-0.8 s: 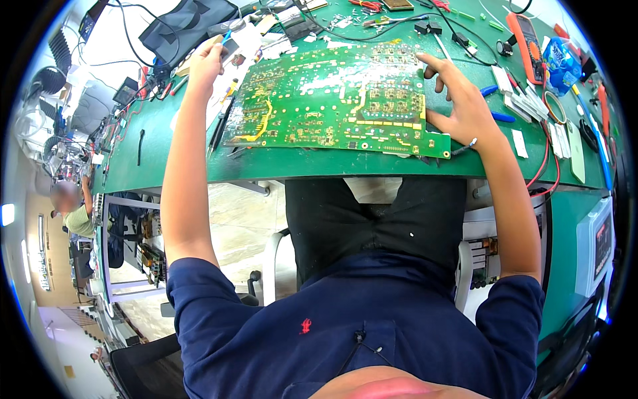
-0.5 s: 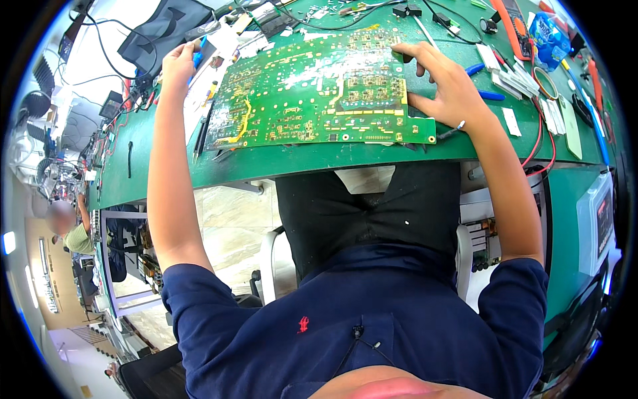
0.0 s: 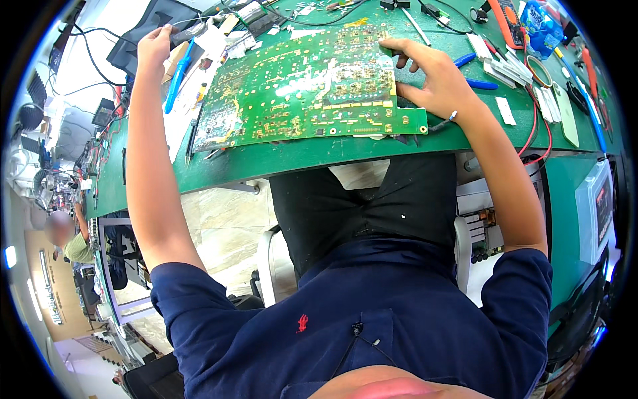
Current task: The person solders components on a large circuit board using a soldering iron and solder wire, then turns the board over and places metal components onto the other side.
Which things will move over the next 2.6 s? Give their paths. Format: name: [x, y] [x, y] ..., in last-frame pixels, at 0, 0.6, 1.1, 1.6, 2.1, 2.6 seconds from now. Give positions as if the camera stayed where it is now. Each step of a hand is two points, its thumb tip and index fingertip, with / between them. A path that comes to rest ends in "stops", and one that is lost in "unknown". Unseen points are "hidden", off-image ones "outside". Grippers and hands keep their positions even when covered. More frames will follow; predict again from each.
large green circuit board: [302, 86] [302, 86] [303, 86] [304, 84] [312, 78] [313, 77]
left hand: [169, 25]/[177, 29] [211, 47]/[198, 27] [316, 148]/[308, 110] [302, 136]/[307, 115] [298, 130]/[303, 111] [302, 128]/[307, 110]
right hand: [393, 85]/[383, 44] [391, 81]/[384, 33] [392, 82]/[392, 66] [385, 87]/[373, 70] [376, 84]/[364, 69] [374, 77]/[367, 73]

